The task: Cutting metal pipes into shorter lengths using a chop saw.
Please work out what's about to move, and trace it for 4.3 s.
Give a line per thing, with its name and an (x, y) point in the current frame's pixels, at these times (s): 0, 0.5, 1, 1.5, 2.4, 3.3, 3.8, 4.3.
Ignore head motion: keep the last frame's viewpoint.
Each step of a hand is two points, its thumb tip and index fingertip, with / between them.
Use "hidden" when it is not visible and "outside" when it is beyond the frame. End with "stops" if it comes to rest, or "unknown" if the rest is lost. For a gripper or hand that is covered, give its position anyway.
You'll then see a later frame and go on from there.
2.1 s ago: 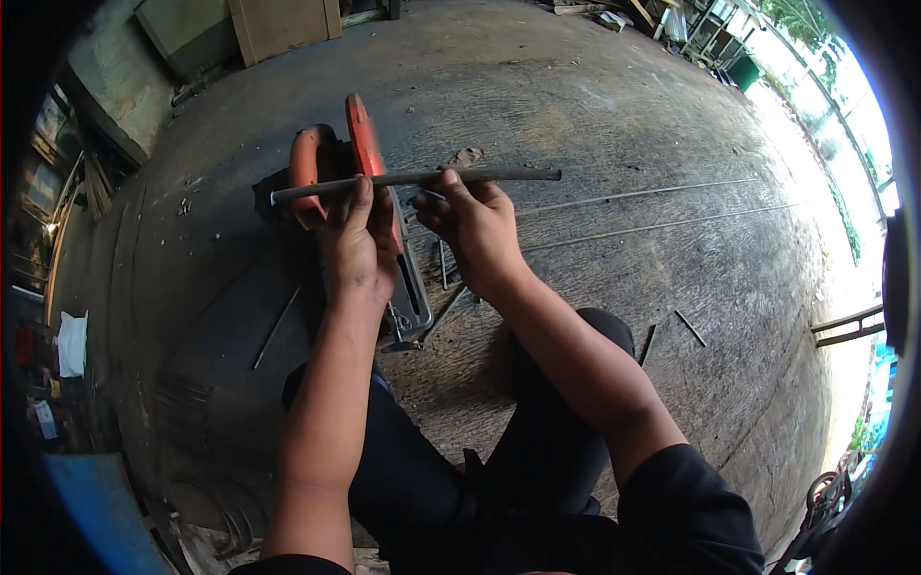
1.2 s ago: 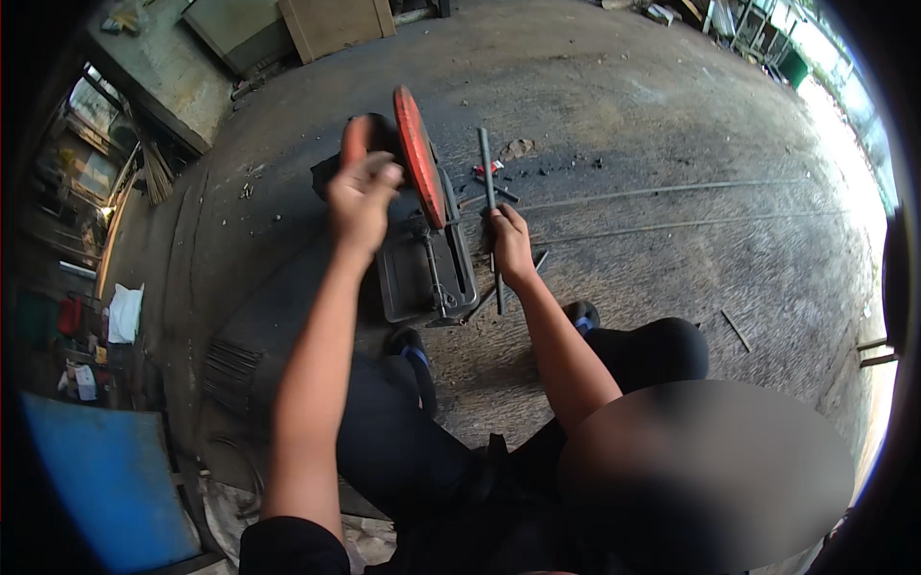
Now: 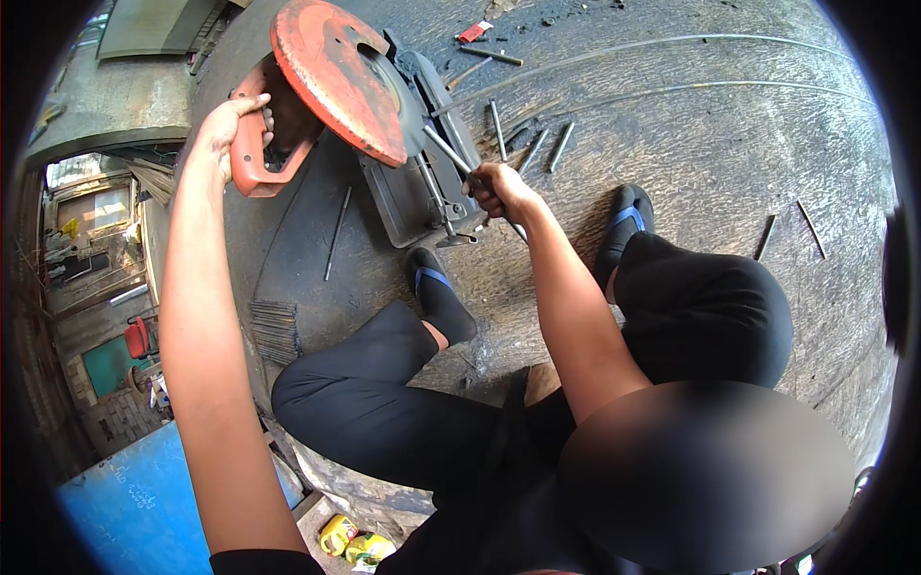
right hand: (477, 170)/(468, 191) (471, 175)/(463, 194) (460, 176)/(455, 193) (456, 177)/(454, 194) (456, 174)/(462, 172) (457, 175)/(464, 168) (454, 173)/(459, 175) (460, 160)/(453, 174)

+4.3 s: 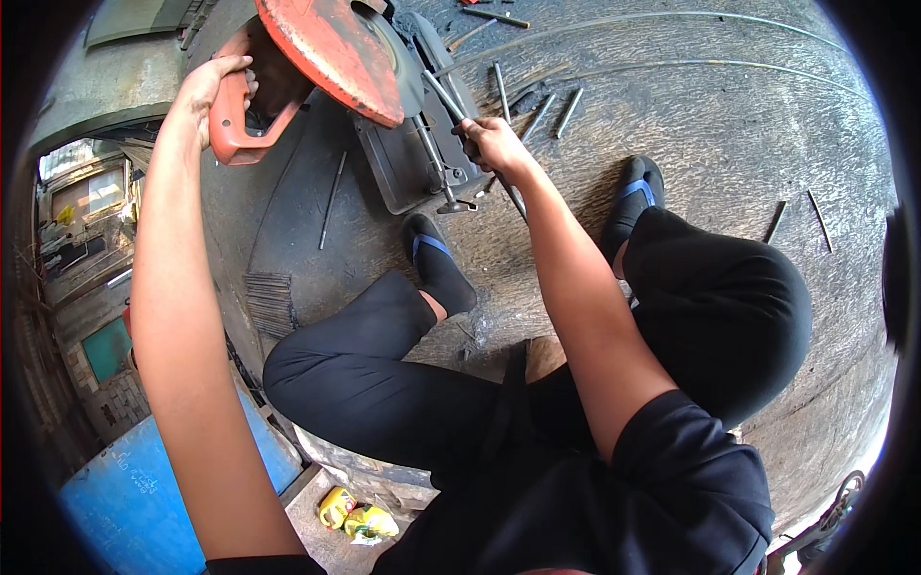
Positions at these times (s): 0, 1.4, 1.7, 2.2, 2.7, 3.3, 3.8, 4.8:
right hand: (463, 121)/(455, 136) (450, 141)/(454, 151) (451, 143)/(458, 153) (451, 144)/(460, 155) (455, 146)/(461, 153) (459, 147)/(464, 153) (461, 147)/(466, 154) (467, 130)/(462, 151)

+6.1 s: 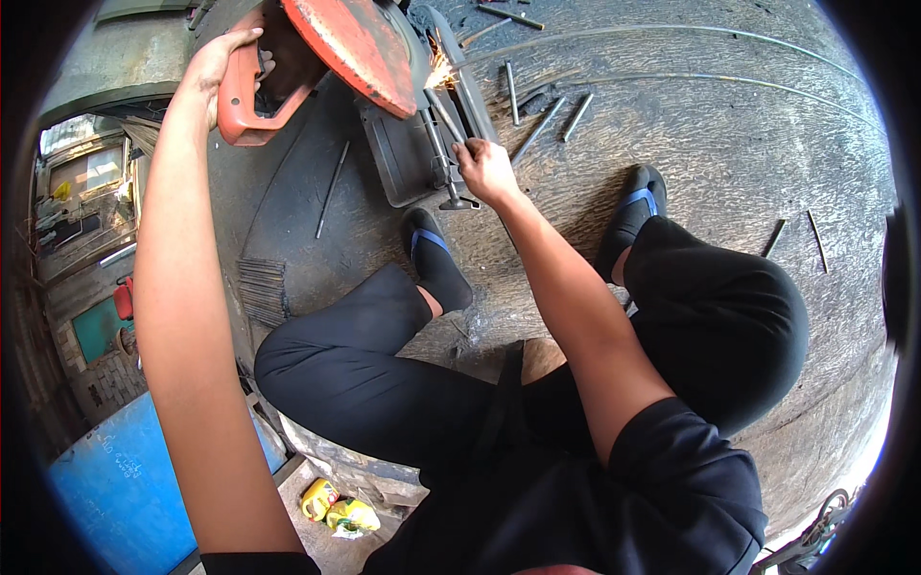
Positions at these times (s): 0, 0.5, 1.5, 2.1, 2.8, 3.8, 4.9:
grey metal pipe: (472, 154) (471, 155) (477, 169) (479, 165) (471, 160) (482, 166) (541, 101)
right hand: (455, 146)/(465, 157) (454, 148)/(466, 157) (464, 138)/(456, 155) (456, 143)/(451, 158) (456, 143)/(461, 154) (462, 140)/(459, 158) (500, 85)/(513, 99)

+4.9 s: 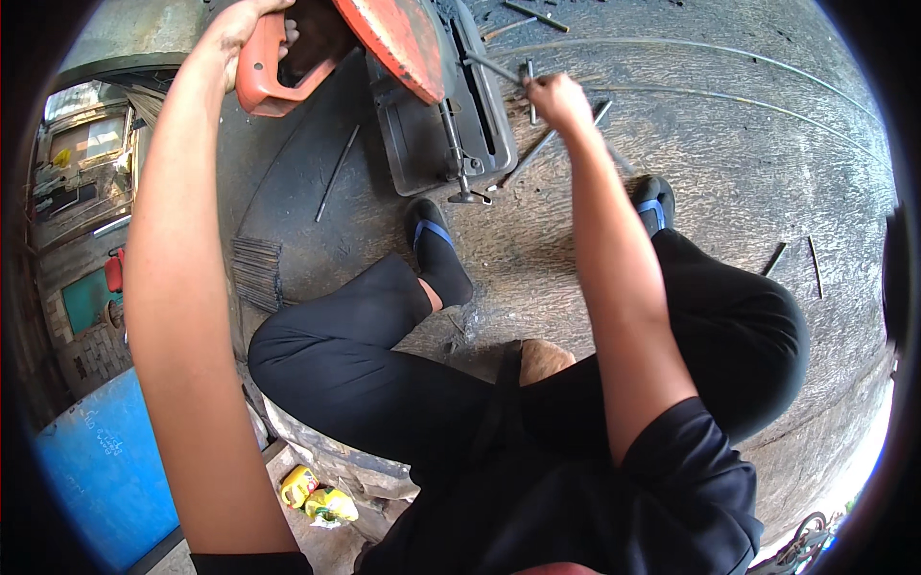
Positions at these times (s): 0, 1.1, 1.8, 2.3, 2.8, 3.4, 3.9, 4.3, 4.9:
grey metal pipe: (554, 103) (538, 100) (541, 102) (538, 99) (542, 98) (553, 84) (552, 60) (485, 61) (480, 64)
left hand: (281, 7)/(276, 19) (281, 2)/outside (277, 3)/outside (276, 3)/(279, 0) (279, 2)/outside (282, 0)/outside (281, 1)/(284, 6) (282, 3)/(272, 16) (281, 4)/(274, 13)
right hand: (514, 85)/(526, 99) (497, 89)/(512, 93) (495, 94)/(509, 92) (495, 95)/(509, 89) (496, 92)/(511, 84) (515, 74)/(525, 83) (501, 57)/(524, 57) (489, 55)/(509, 48) (481, 58)/(512, 48)

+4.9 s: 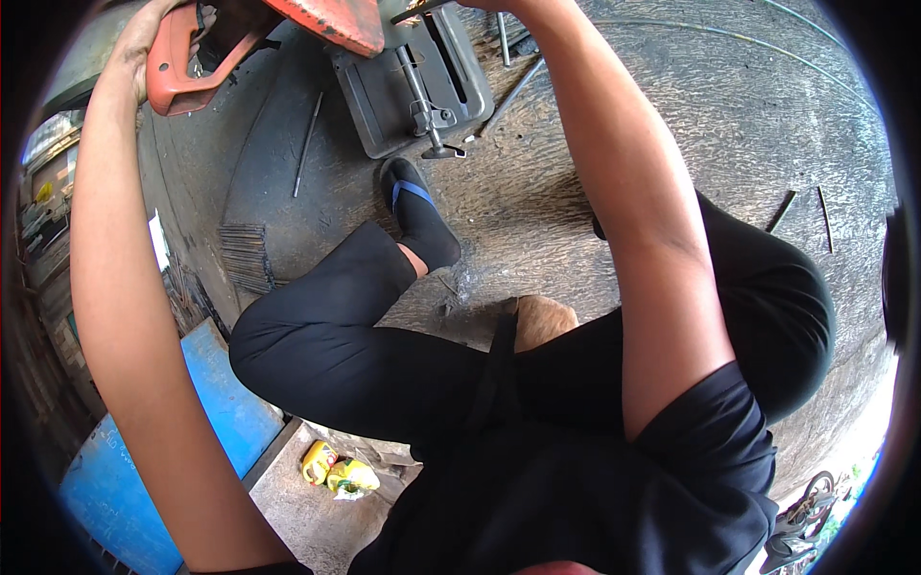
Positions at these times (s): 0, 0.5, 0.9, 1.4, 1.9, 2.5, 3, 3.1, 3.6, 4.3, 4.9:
grey metal pipe: (439, 3) (432, 5) (430, 7) (434, 9) (537, 20) (511, 32) (513, 27) (507, 24) (428, 11) (573, 10) outside
orange chop saw: (311, 27) (309, 28) (310, 29) (310, 28) (336, 15) (320, 23) (309, 32) (305, 35) (309, 37) (320, 20) (207, 43)
left hand: outside outside/(195, 1) outside outside outside outside outside outside outside outside (274, 48)/(276, 13)
right hand: outside outside outside outside (490, 29)/(487, 28) (481, 35)/(479, 39) (468, 30)/(474, 31) (467, 25)/(474, 26) outside (530, 21)/(522, 14) outside

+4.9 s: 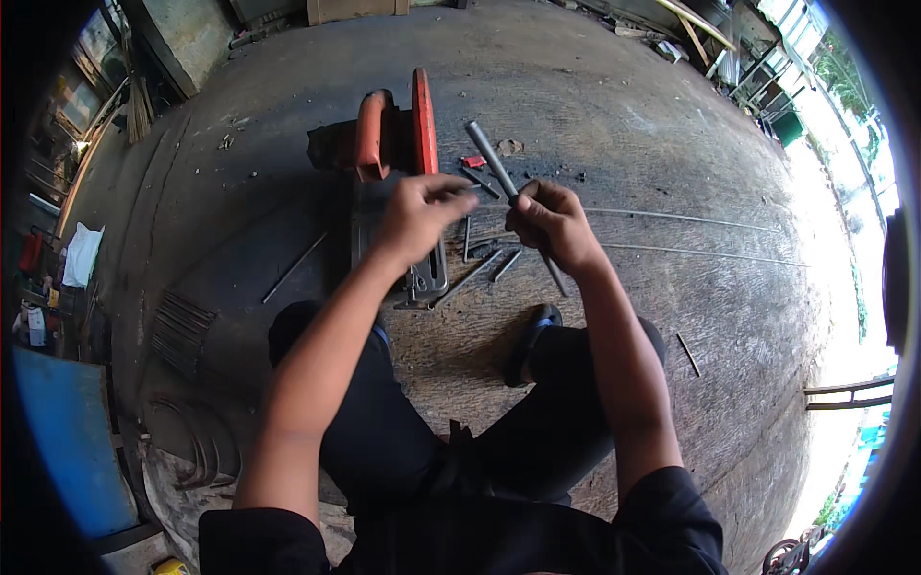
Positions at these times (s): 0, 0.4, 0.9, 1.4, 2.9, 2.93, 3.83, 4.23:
grey metal pipe: (518, 204) (487, 191) (497, 188) (484, 177) (479, 185) (478, 186) (448, 256) (452, 263)
left hand: (471, 201)/(464, 186) (484, 190)/(486, 184) (482, 186)/(482, 164) (489, 186)/(493, 160) (471, 187)/(466, 181) (468, 185)/(464, 179) (377, 103)/(368, 107) (374, 107)/(363, 112)
right hand: (517, 198)/(515, 209) (494, 180)/(486, 196) (528, 144)/(511, 141) (528, 151)/(495, 134) (480, 159)/(473, 165) (481, 159)/(473, 164) (445, 237)/(435, 246) (447, 242)/(436, 253)

